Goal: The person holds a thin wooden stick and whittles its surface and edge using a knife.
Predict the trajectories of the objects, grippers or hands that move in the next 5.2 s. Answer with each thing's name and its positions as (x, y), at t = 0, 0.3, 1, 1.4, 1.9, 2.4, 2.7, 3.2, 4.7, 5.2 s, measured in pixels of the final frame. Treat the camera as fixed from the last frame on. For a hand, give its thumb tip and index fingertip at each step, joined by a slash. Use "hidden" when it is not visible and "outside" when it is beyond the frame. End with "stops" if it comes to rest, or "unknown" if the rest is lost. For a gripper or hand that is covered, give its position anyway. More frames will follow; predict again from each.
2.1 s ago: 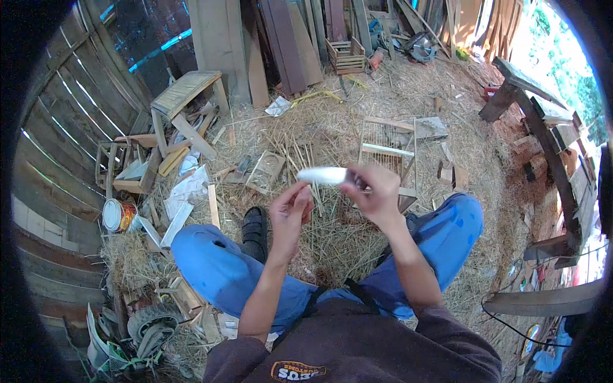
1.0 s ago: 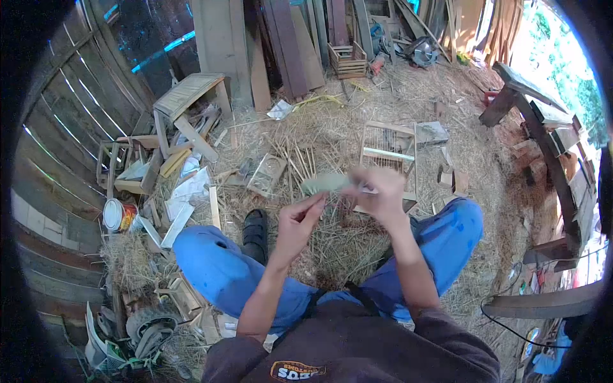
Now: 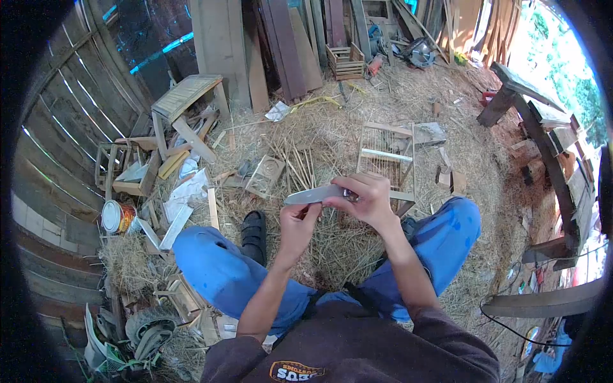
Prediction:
knife with dark handle: (326, 192) (333, 186) (367, 152) (321, 194) (329, 183) (325, 192) (344, 177) (377, 148) (342, 166) (338, 149)
thin wooden stick: (316, 202) (316, 196) (315, 187) (316, 201) (317, 192) (317, 203) (322, 187) (316, 185) (311, 191) (319, 166)
left hand: (318, 203)/(323, 201) (318, 199)/(322, 194) (313, 202)/(314, 186) (316, 198)/(323, 194) (317, 198)/(325, 191) (321, 201)/(328, 196) (319, 198)/(323, 184) (312, 197)/(316, 183) (309, 196)/(318, 190) (314, 176)/(320, 171)
right hand: (329, 204)/(338, 182) (335, 196)/(346, 176) (371, 159)/(380, 153) (324, 204)/(328, 187) (332, 192)/(340, 176) (329, 202)/(337, 182) (342, 185)/(354, 169) (377, 158)/(385, 152) (351, 178)/(355, 165) (349, 158)/(350, 157)

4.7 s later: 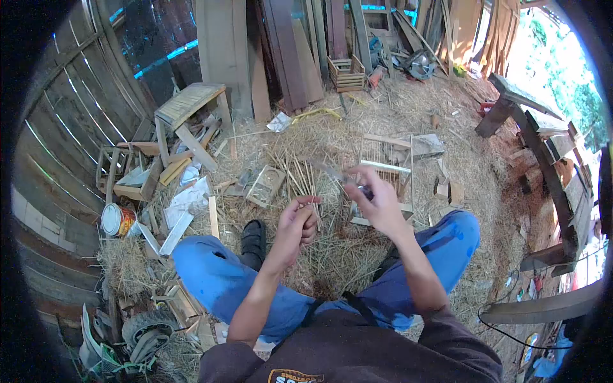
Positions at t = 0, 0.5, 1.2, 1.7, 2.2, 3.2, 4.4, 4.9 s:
knife with dark handle: (342, 177) (338, 161) (342, 154) (336, 167) (350, 150) (346, 141) (334, 154) (328, 169)
thin wooden stick: (312, 200) (320, 177) (315, 179) (316, 177) (318, 177) (316, 180) stops
left hand: (311, 205)/(319, 199) (315, 186)/(321, 182) (310, 188)/(311, 179) (311, 189)/(313, 176) (313, 190)/(316, 176) (310, 191)/(312, 178) (312, 188)/(312, 184) (317, 190)/(316, 185)
right hand: (351, 188)/(355, 176) (349, 169)/(350, 168) (350, 161)/(352, 158) (342, 171)/(346, 169) (353, 153)/(359, 157) (344, 152)/(350, 158) (337, 158)/(337, 160) (334, 173)/(338, 177)

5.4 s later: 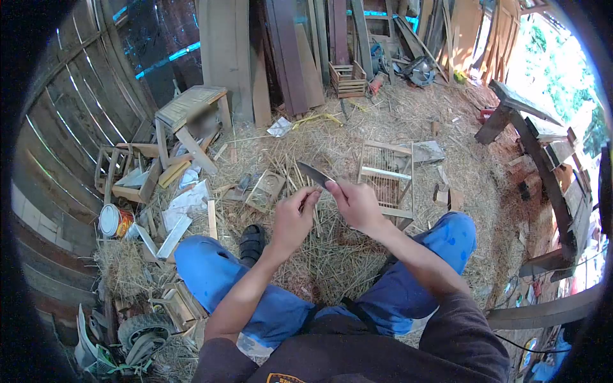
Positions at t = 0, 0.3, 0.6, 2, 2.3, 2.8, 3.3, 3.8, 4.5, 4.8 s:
knife with dark handle: (326, 182) (326, 179) (326, 182) (336, 176) (333, 178) (345, 161) (346, 157) (339, 163) (321, 187) (321, 188)
right hand: (334, 181)/(335, 182) (332, 179)/(338, 185) (332, 184)/(337, 188) (341, 180)/(348, 186) (343, 179)/(347, 183) (349, 166)/(353, 175) (348, 160)/(348, 171) (339, 171)/(339, 176) (327, 190)/(333, 197) (328, 192)/(336, 197)

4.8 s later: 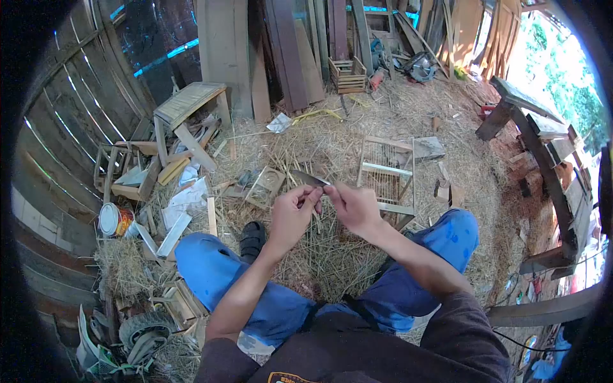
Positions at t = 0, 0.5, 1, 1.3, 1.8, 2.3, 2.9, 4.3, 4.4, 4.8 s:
knife with dark handle: (322, 185) (338, 162) (320, 183) (327, 181) (332, 169) (356, 152) (364, 145) (337, 170) (344, 157) (346, 151)
left hand: (320, 192)/(321, 196) (319, 188)/(321, 193) (318, 191)/(320, 194) (317, 192)/(320, 194) (323, 192)/(323, 193) (321, 196)/(325, 190) (318, 196)/(323, 185) (318, 191)/(323, 180) stops
right hand: (329, 188)/(337, 193) (340, 168)/(350, 176) (331, 188)/(329, 182) (332, 183)/(340, 187) (333, 171)/(336, 177) (357, 152)/(353, 168) (364, 154)/(363, 155) (349, 166)/(353, 172) (352, 157)/(355, 165) (348, 159)/(350, 161)

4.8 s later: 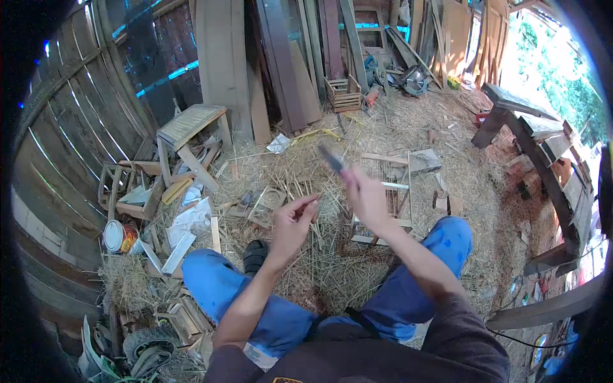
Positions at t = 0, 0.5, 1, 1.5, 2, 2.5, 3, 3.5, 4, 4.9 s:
knife with dark handle: (340, 169) (334, 175) (327, 190) (339, 178) (334, 181) (353, 171) (342, 184) (344, 169) (343, 180) (346, 170)
thin wooden stick: (319, 195) (315, 197) (319, 205) (321, 203) (325, 206) (323, 211) (322, 201) stops
left hand: (315, 205)/(319, 197) (313, 204)/(315, 201) (318, 208)/(320, 206) (319, 208)/(323, 204) (322, 211)/(327, 207) (319, 216)/(323, 209) (315, 212)/(319, 202) stops
right hand: (342, 176)/(345, 178) (338, 179)/(345, 185) (338, 191)/(339, 189) (341, 181)/(348, 185) (337, 181)/(336, 195) (355, 172)/(354, 190) (346, 187)/(348, 189) (349, 177)/(352, 182) (346, 182)/(350, 188) (348, 174)/(354, 182)

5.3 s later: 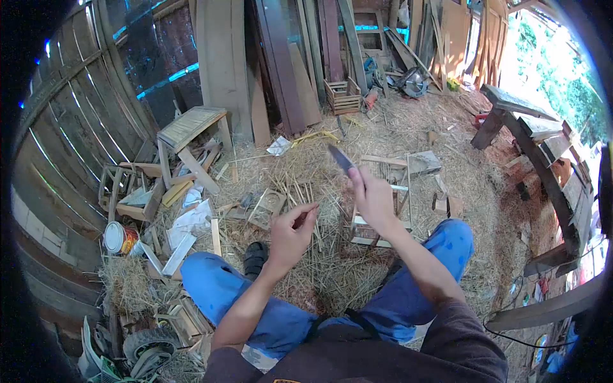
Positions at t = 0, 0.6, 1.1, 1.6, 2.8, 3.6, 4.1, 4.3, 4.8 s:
knife with dark handle: (349, 169) (322, 197) (325, 192) (342, 174) (361, 162) (359, 165) (342, 181) (366, 160) (340, 181)
right hand: (351, 173)/(358, 182) (328, 200)/(335, 202) (331, 193)/(338, 195) (346, 177)/(352, 182) (363, 165)/(368, 174) (362, 168)/(364, 177) (348, 181)/(352, 189) (368, 163)/(369, 172) (344, 184)/(349, 193)

